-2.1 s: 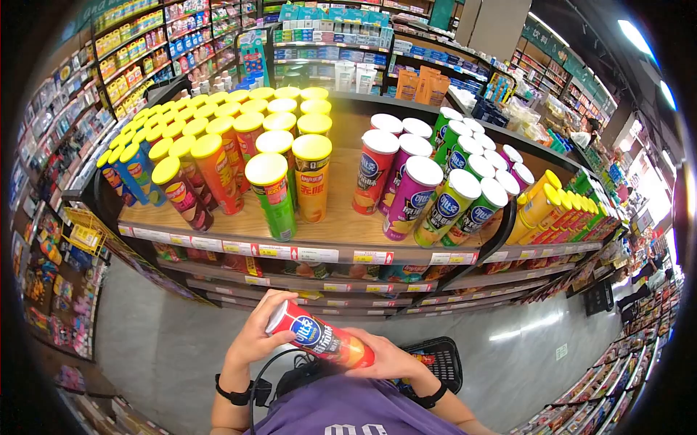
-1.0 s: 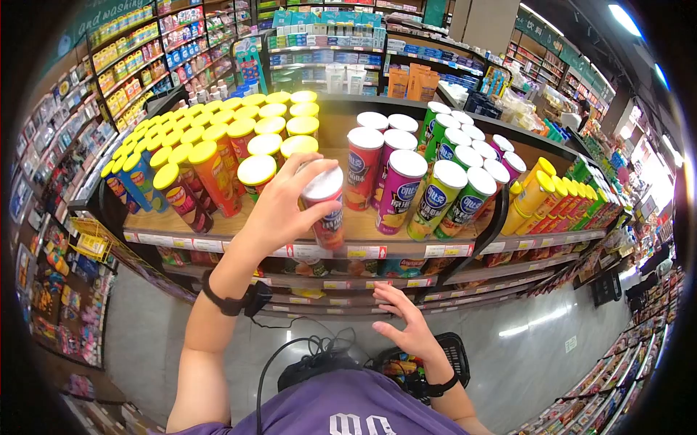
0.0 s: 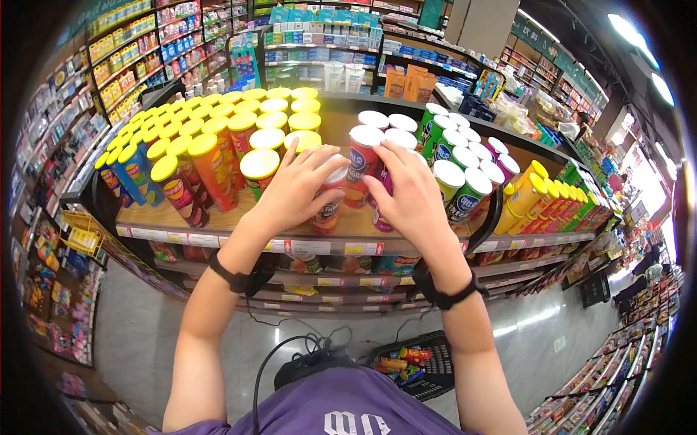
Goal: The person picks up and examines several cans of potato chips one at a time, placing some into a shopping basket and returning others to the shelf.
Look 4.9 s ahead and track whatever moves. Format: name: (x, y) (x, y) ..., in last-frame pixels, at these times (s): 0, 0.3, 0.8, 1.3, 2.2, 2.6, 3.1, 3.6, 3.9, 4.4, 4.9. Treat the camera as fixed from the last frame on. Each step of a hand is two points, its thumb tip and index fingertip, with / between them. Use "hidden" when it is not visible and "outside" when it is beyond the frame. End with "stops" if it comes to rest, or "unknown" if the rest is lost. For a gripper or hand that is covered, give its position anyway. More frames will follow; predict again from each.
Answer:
red chip can with white lid: (362, 166) (356, 171) (353, 173) (358, 191) stops
red chip can with white lid: (371, 124) (371, 124) (371, 124) (371, 124) (366, 131) (354, 131) (357, 142) (364, 143) stops
yellow Lay's chip can: (303, 147) (303, 147) (303, 147) (303, 147) (303, 147) (303, 147) (303, 147) (303, 147) (303, 147) (303, 147) (302, 174)
left hand: (338, 194)/(347, 164) (337, 192)/(348, 164) (334, 187)/(342, 159) (330, 186)/(341, 153) (336, 188)/(347, 150) (310, 198)/(321, 163) (278, 217)/(284, 189) (254, 191)/(244, 158) (257, 196)/(235, 159) (241, 201)/(231, 174) (301, 163)/(306, 135)
right hand: (372, 181)/(377, 152) (358, 162)/(359, 137) (358, 162)/(356, 138) (364, 183)/(354, 139) (368, 138)/(364, 107) (363, 136)/(350, 108) (367, 152)/(353, 127) (371, 116)/(368, 96) (435, 173)/(428, 143) (444, 310)/(443, 303) (362, 212)/(368, 184)

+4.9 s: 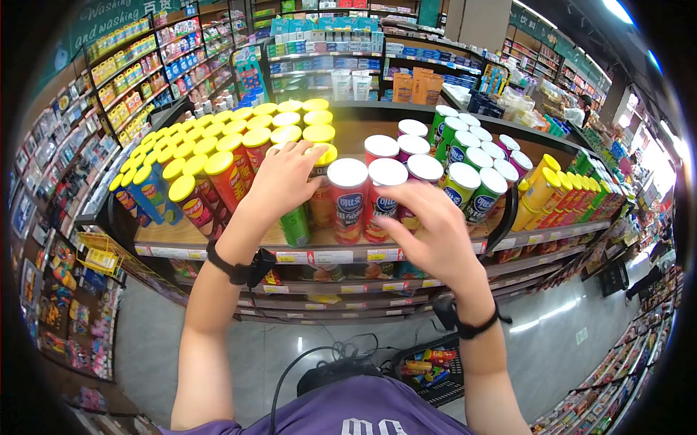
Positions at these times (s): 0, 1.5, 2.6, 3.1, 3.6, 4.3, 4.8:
yellow Lay's chip can: (321, 187) (319, 203) stops
yellow Lay's chip can: (417, 366) (417, 366) (417, 366) (417, 366) (423, 363) (421, 368) (401, 364)
left hand: (319, 176)/(323, 148) (326, 192)/(324, 159) (285, 295)/(289, 278) (366, 300)/(368, 294) (373, 325)/(371, 307) (414, 336)/(416, 314) unknown
right hand: (384, 222)/(389, 195) (343, 202)/(346, 157) (533, 302)/(531, 298) (456, 382)/(456, 382) (435, 367)/(437, 369) (427, 368)/(431, 369) unknown

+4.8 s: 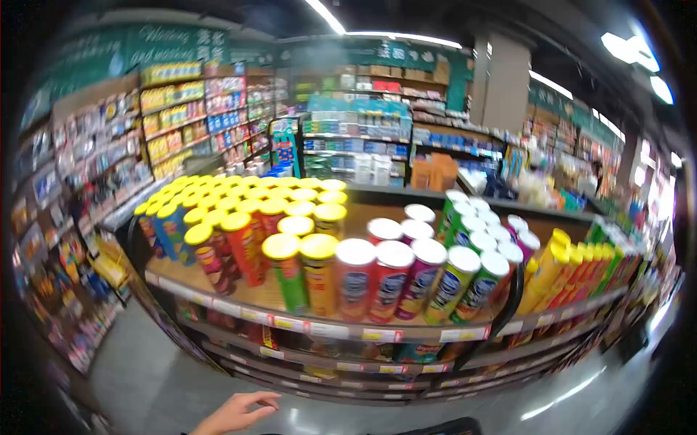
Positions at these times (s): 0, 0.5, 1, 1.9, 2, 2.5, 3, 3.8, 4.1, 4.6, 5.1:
yellow Lay's chip can: outside (329, 421) (219, 399) (198, 413) (197, 414) (196, 417) (183, 412) (153, 405) (151, 404) (162, 414) (153, 416)

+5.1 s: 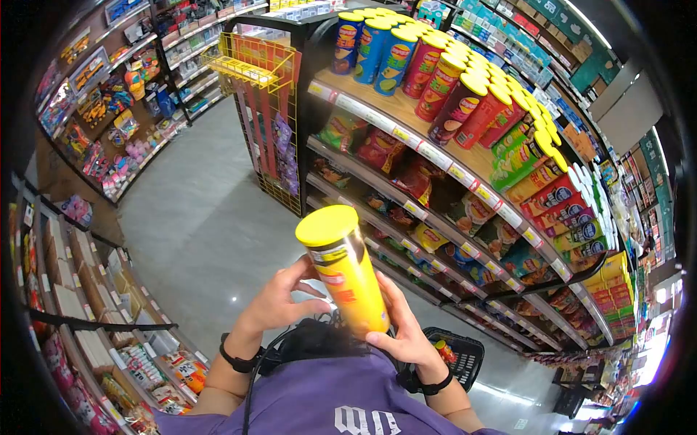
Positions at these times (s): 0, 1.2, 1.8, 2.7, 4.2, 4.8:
yellow Lay's chip can: (345, 274) (227, 256) (296, 244) (370, 250) (407, 288) (396, 285)
left hand: (329, 308)/(330, 261) (190, 240)/(240, 215) (253, 216)/(324, 214) (349, 271)/(360, 232) (378, 344)/(396, 295) (367, 333)/(378, 289)
right hand: (361, 339)/(375, 278) (371, 317)/(371, 269) (383, 319)/(379, 271) (371, 316)/(378, 259) (398, 342)/(411, 295) (389, 331)/(401, 288)

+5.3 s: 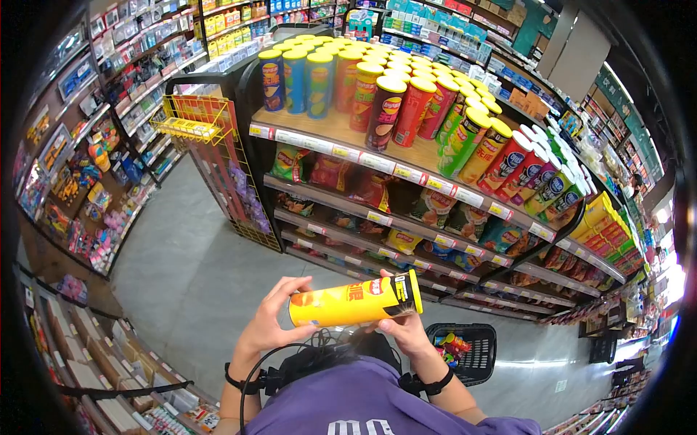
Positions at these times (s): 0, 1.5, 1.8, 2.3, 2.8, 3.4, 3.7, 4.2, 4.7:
yellow Lay's chip can: (355, 301) (395, 281) (392, 280) (385, 282) (383, 289) (377, 299) (360, 301) (355, 302) (347, 299)
left hand: (316, 330)/(312, 282) outside outside outside outside (301, 312)/(305, 276) (295, 312)/(303, 279) (293, 322)/(302, 283) (290, 311)/(296, 280)
right hand: (376, 325)/(384, 275) (452, 300)/(440, 268) (449, 300)/(437, 268) (441, 302)/(429, 268) (442, 307)/(428, 270) (435, 320)/(424, 274) (417, 325)/(413, 276) (408, 320)/(404, 275) (391, 324)/(395, 281)

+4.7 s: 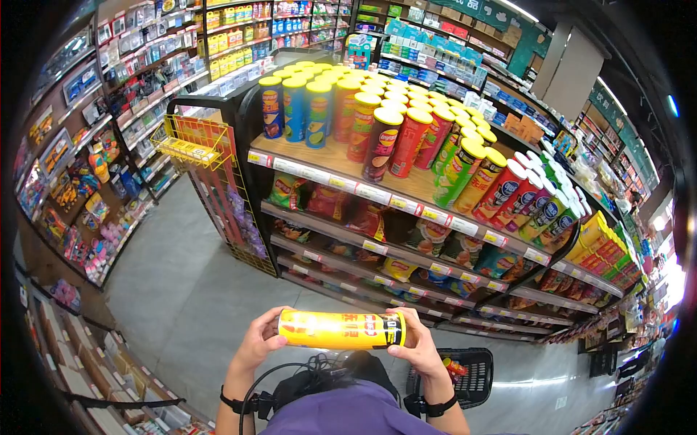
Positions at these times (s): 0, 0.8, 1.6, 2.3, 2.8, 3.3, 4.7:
yellow Lay's chip can: (342, 330) (338, 325) (320, 339) (319, 344) (329, 341) (321, 344) (324, 344)
right hand: (385, 353)/(390, 312) (391, 347)/(392, 310) (377, 343)/(372, 325) (368, 365)/(371, 327) (378, 364)/(384, 323) (374, 366)/(378, 321) (370, 360)/(369, 324)

